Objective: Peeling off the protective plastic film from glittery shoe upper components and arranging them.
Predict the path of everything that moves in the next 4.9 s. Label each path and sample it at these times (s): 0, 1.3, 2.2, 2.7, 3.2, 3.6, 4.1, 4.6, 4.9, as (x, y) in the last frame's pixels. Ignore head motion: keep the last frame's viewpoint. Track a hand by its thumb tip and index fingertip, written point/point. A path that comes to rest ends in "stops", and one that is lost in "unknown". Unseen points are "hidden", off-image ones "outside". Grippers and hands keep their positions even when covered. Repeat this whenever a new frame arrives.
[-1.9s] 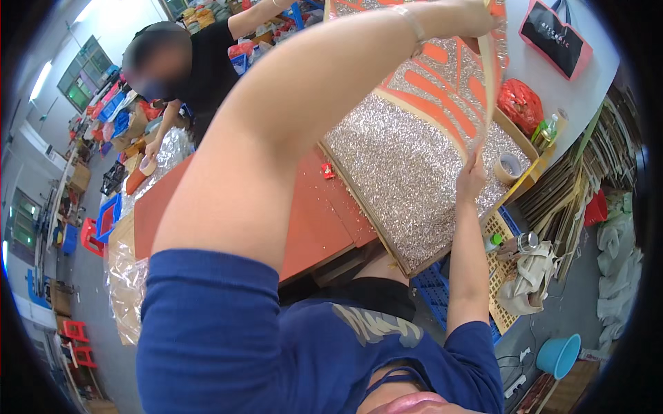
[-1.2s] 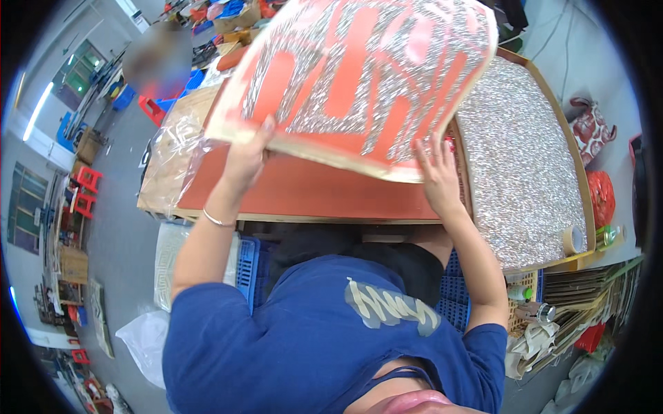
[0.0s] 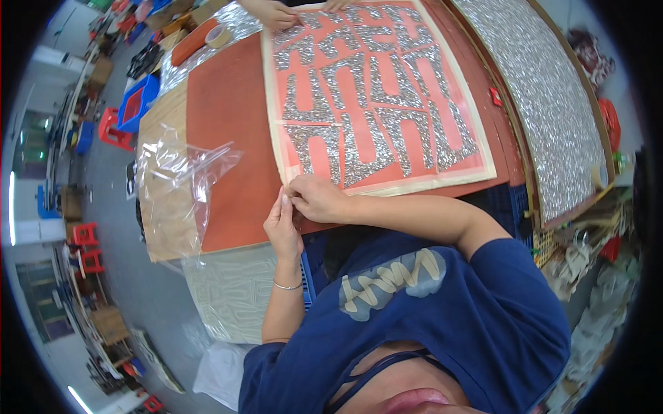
pink stencil sheet with taped border: (371, 91) (379, 104) stops
clear sheet with glittery shoe upper pieces: (371, 98) (387, 110) stops
long pink cutout strip: (354, 114) (353, 116) (351, 110) (433, 88) (436, 97) (436, 97) (436, 90) (488, 84) (488, 84)
long pink cutout strip: (438, 101) (466, 126) (466, 126) (466, 126) (466, 126) (466, 126) (466, 126) (451, 107) (448, 107)
left hand: (283, 197)/(286, 186) (355, 194)/(354, 181) (365, 195)/(364, 180) (381, 195)/(379, 183) (396, 200)/(395, 190) (394, 197)/(393, 186) stops
right hand: (293, 199)/(294, 195) (366, 180)/(363, 167) (361, 164)/(360, 159) (460, 133)/(457, 128) (454, 153)/(453, 150) (450, 158)/(449, 154) (452, 133)/(452, 130) (451, 151)/(449, 150) (447, 160)/(447, 157)

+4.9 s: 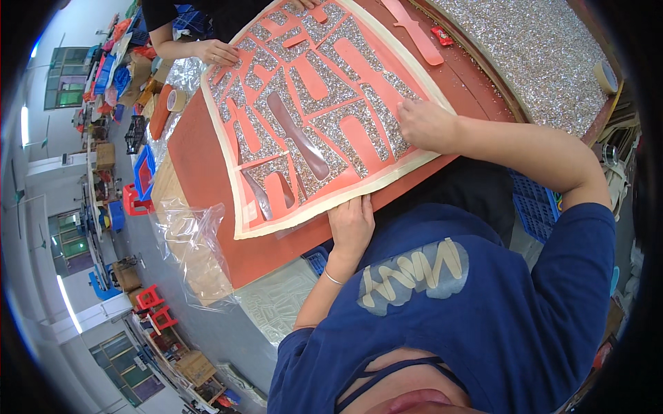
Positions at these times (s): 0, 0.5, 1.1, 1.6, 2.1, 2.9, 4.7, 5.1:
pink stencil sheet with taped border: (311, 112) (305, 113) (306, 112) (301, 88) (293, 65) outside outside outside
long pink cutout strip: (377, 83) (396, 61) (420, 34) stops
left hand: (368, 196)/(362, 184) (369, 195)/(363, 184) (358, 207)/(359, 183) (349, 199)/(346, 185) (373, 212)/(365, 192) (376, 149)/(347, 115) (285, 157)/(281, 148) (290, 222)/(274, 221)
right hand: (415, 132)/(415, 128) outside (377, 174)/(369, 161) (405, 142)/(394, 125) outside unknown

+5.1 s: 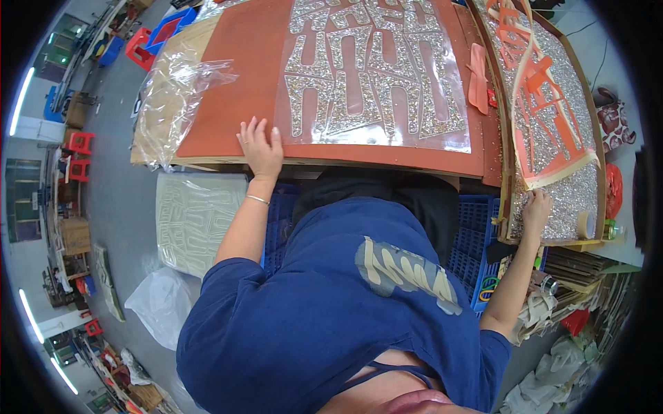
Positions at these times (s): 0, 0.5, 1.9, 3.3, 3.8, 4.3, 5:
pink stencil sheet with taped border: (539, 103) (535, 89) (528, 92) stops
left hand: (275, 130)/(263, 120) (286, 127)/(274, 108) (376, 167)/(362, 118) (377, 170)/(369, 117) (368, 171)/(365, 120) (377, 167)/(365, 117) (389, 164)/(385, 116)
right hand: (534, 194)/(536, 193) (532, 176)/(532, 173) (514, 185)/(517, 177) (449, 135)/(445, 122) (519, 212)/(521, 210) (398, 133)/(395, 125) (486, 156)/(487, 147)

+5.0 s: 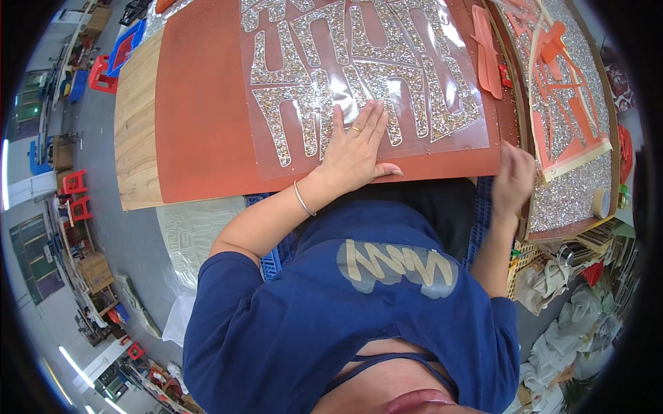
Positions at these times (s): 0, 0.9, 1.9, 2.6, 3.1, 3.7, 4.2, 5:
left hand: (396, 172)/(383, 115) (403, 187)/(389, 131) (392, 194)/(394, 143) (414, 186)/(416, 133) (387, 176)/(379, 132) (401, 184)/(402, 142) (390, 186)/(391, 148) (300, 187)/(283, 173)
right hand: (505, 153)/(507, 142) (405, 152)/(400, 143) (496, 151)/(496, 136) (542, 199)/(543, 196) (482, 166)/(482, 158) (434, 134)/(430, 125) (543, 206)/(545, 203) (308, 172)/(296, 162)

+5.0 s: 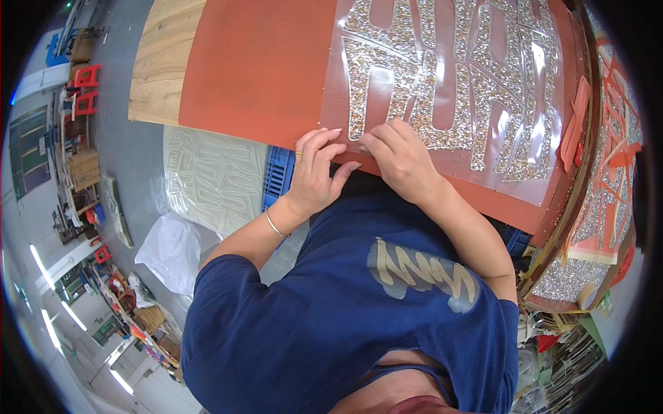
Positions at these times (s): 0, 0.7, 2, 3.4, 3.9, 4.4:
clear plastic film: hidden hidden hidden hidden (492, 28) (536, 9)
left hand: (352, 163)/(343, 144) (358, 169)/(352, 136) (386, 184)/(393, 132) (424, 174)/(436, 126) outside (502, 22)/(496, 20)
right hand: (372, 155)/(365, 140) (399, 154)/(390, 131) (555, 267)/(558, 261) (510, 182)/(518, 173) (536, 93)/(558, 83) (557, 72)/(566, 61)

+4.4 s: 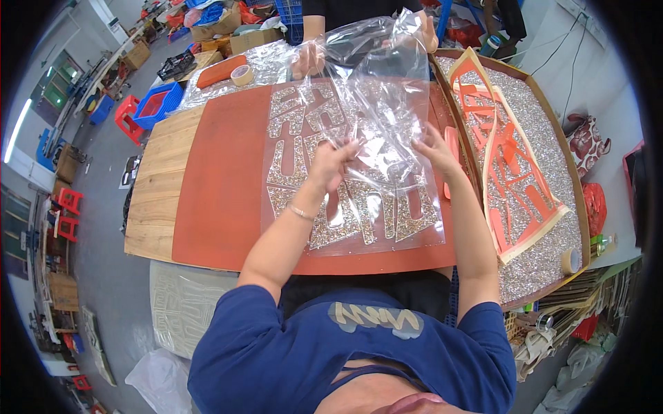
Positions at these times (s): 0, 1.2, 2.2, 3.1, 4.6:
clear plastic film: (375, 114) (329, 99) (331, 94) (337, 112) (333, 176)
left hand: (353, 142)/(353, 141) (268, 171)/(266, 161) (256, 140)/(265, 142) (270, 172)/(274, 172) (252, 237)/(250, 232)
right hand: (409, 144)/(421, 128) (422, 97)/(421, 99) (419, 134)/(419, 134) (423, 154)/(425, 145) (428, 240)/(424, 225)

